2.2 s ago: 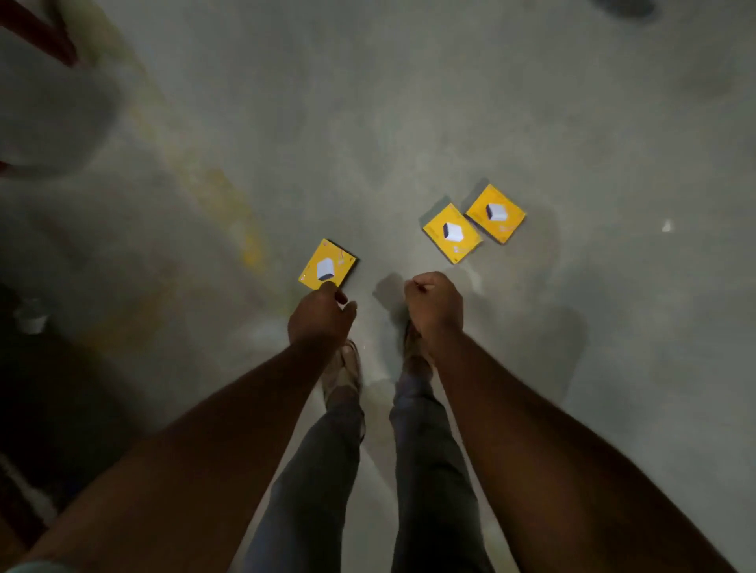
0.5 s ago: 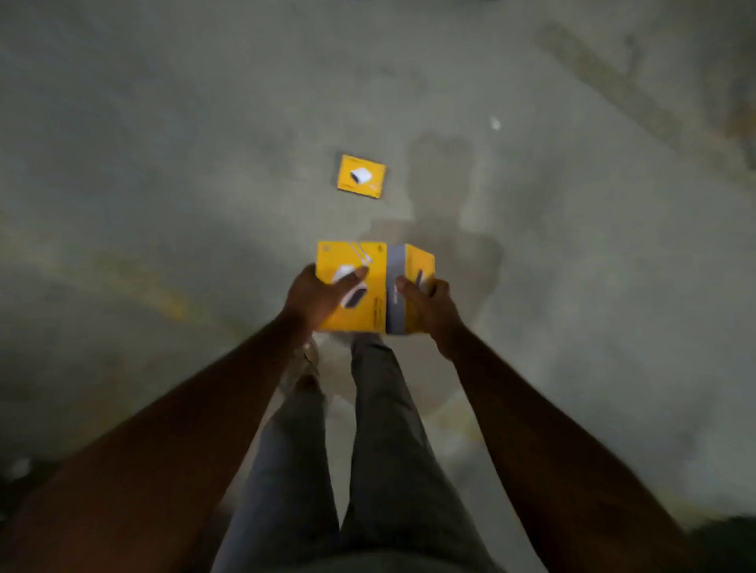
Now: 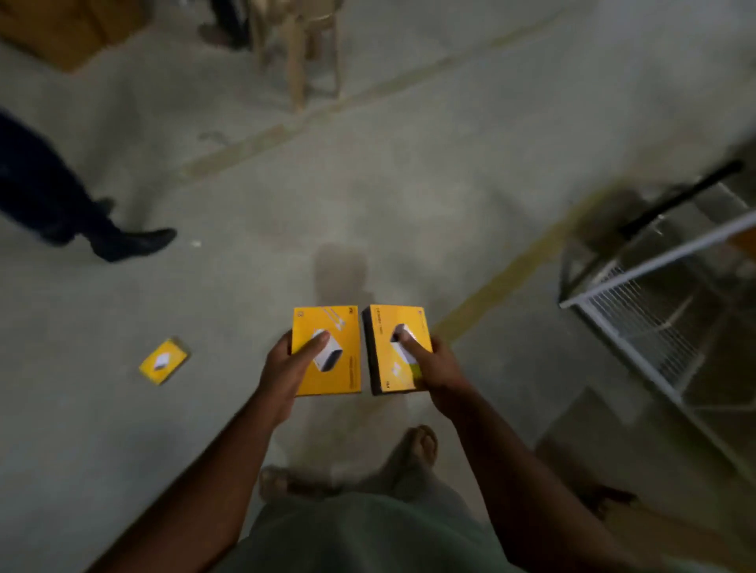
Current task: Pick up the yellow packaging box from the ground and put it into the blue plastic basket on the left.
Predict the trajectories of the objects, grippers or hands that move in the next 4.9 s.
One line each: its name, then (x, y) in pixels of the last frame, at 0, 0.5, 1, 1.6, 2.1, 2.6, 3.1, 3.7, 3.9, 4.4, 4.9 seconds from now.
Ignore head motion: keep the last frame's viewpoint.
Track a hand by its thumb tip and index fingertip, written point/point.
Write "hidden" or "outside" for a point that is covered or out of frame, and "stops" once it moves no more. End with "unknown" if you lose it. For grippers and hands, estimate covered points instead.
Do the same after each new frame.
yellow packaging box: (326, 350) (712, 295) outside outside outside outside outside outside outside outside outside
yellow packaging box: (398, 348) outside outside outside outside outside outside outside stops
left hand: (327, 337)/(324, 333) (711, 282)/(693, 273) outside outside outside outside outside outside outside outside outside
right hand: (398, 332)/(396, 343) outside outside outside outside outside outside outside outside outside outside

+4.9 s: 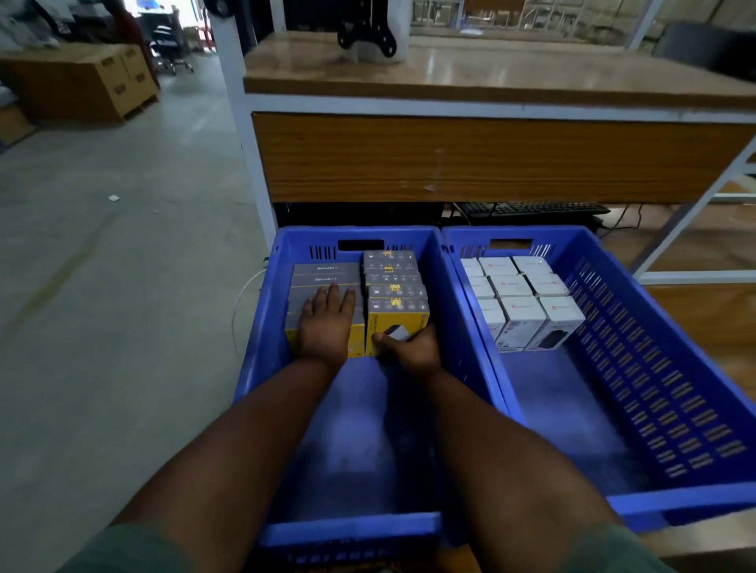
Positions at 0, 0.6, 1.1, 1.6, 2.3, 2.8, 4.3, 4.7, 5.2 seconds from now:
left hand: (344, 330)/(346, 285) (340, 349)/(334, 300) (292, 392)/(280, 354) unknown
right hand: (377, 343)/(396, 328) (379, 351)/(395, 351) (328, 380)/(315, 359) unknown

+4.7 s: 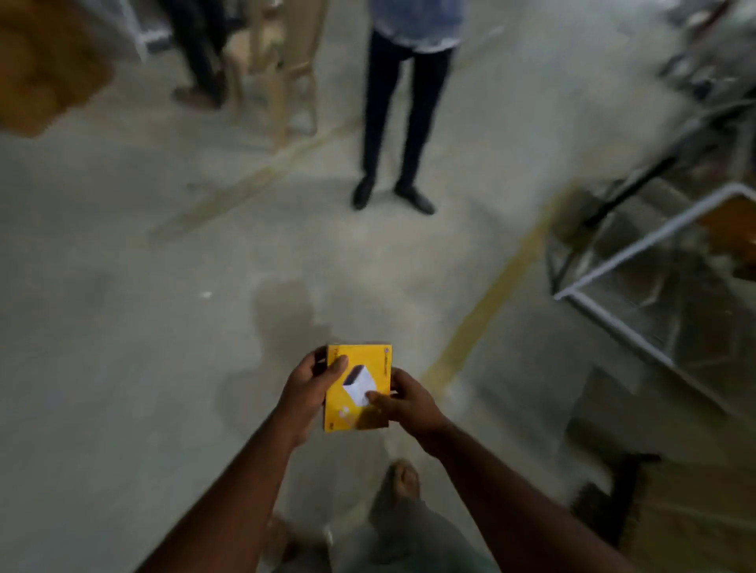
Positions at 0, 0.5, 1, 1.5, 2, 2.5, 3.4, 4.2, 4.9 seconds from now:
yellow packaging box: (357, 386) (658, 370) outside outside outside outside outside stops
left hand: (349, 362)/(342, 356) (654, 357)/(644, 344) outside outside outside outside outside outside outside
right hand: (366, 401)/(373, 383) (681, 390)/(685, 378) outside outside outside outside outside outside outside

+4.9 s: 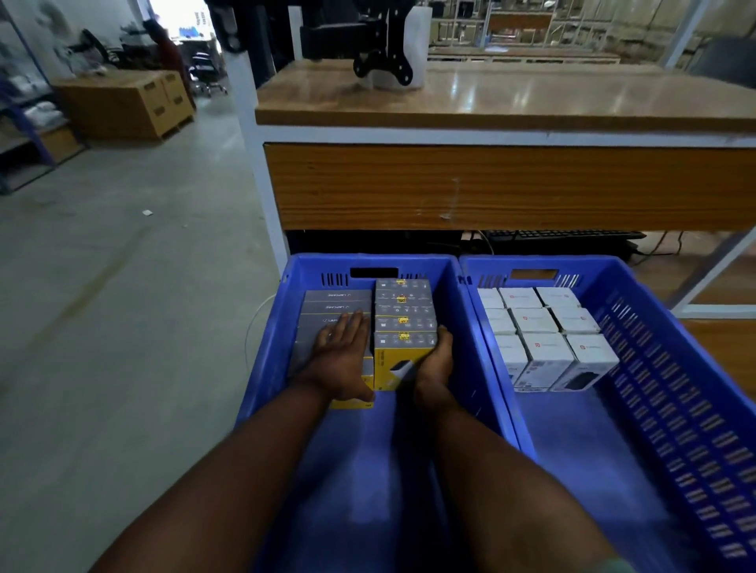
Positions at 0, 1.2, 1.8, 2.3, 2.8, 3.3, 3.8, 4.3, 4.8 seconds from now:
left hand: (376, 393)/(364, 313) (403, 357)/(372, 303) (404, 365)/(371, 303) (401, 362)/(371, 302) (503, 362)/(496, 310) (559, 373)/(517, 302) (558, 374)/(508, 302) (554, 376)/(508, 302) (569, 378)/(529, 300)
right hand: (435, 326)/(414, 328) (420, 300)/(407, 310) (427, 288)/(426, 308) (416, 274)/(422, 287) (564, 336)/(553, 332) (606, 326)/(590, 334) (580, 314)/(569, 310) (573, 315)/(564, 313) (593, 315)/(589, 313)

